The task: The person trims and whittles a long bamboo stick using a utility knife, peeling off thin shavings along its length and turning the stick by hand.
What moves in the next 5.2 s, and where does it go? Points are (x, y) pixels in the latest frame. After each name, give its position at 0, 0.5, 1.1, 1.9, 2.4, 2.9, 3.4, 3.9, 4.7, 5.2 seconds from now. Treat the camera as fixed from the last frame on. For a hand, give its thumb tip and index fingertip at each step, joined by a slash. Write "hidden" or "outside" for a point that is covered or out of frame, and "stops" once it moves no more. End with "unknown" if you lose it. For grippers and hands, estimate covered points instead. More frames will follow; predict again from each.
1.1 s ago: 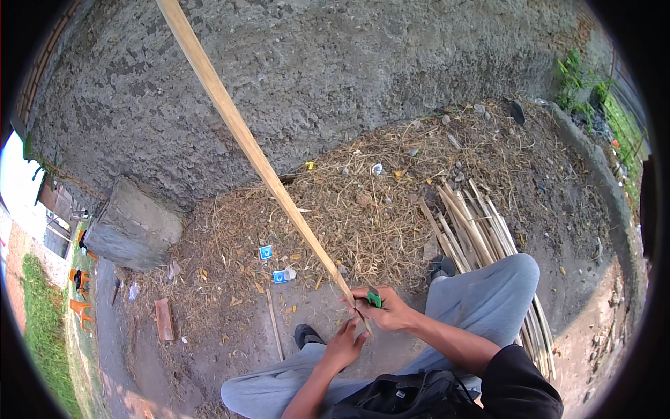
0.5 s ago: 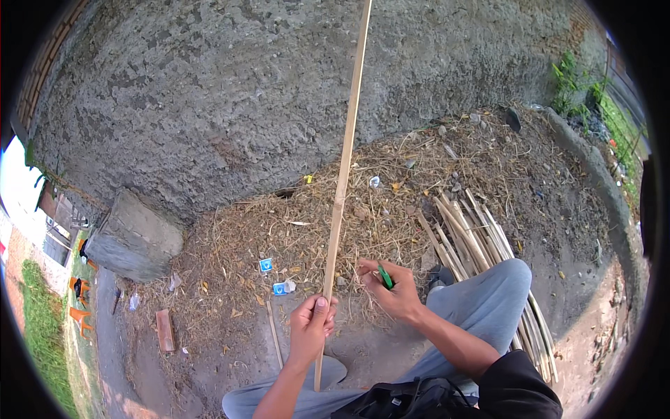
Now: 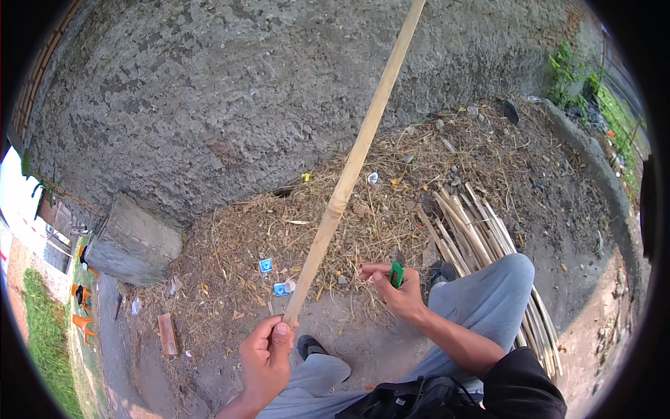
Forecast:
long bamboo strip: (336, 208) (348, 285) (345, 289) (346, 292) (344, 297) (337, 294) (342, 295) (341, 292) (343, 292) (337, 292)
green utility knife: (397, 274) (369, 303) (364, 302) (355, 308) (353, 304) (385, 268) (353, 302) (348, 312) (352, 304) (400, 244)
left hand: (284, 326)/(293, 325) (331, 350)/(340, 358) (341, 323)/(355, 324) (340, 330)/(351, 338) (339, 330)/(349, 338) (330, 335)/(342, 345) (334, 332)/(345, 342) (335, 328)/(344, 339) (336, 335)/(345, 347) (333, 336)/(342, 348)
right hand: (372, 274)/(364, 267) (346, 309)/(347, 306) (358, 308)/(356, 299) (357, 314)/(356, 302) (355, 308)/(354, 299) (383, 268)/(384, 260) (354, 308)/(357, 297) (349, 316)/(353, 305) (352, 309)/(354, 299) (396, 245)/(400, 239)

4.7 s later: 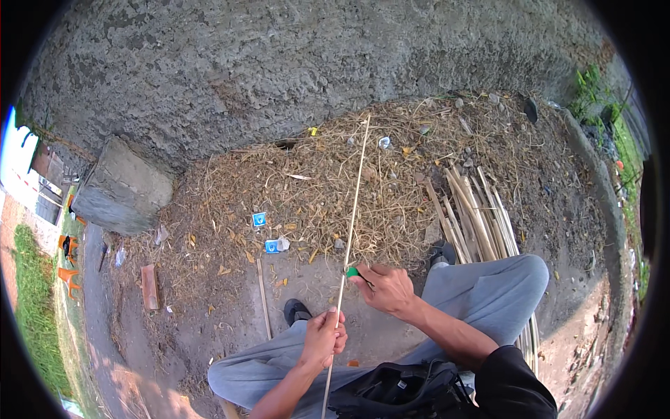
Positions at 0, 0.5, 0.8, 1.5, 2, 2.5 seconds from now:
long bamboo strip: (347, 260) (340, 259) (337, 257) (348, 254) (353, 258) (352, 247)
green utility knife: (356, 274) (415, 216) (368, 262) (359, 272) (396, 229) (373, 259)
right hand: (355, 280)/(358, 268) (412, 216)/(415, 210) (368, 261)/(367, 266) (362, 277)/(362, 265) (392, 233)/(394, 227) (371, 262)/(373, 254)

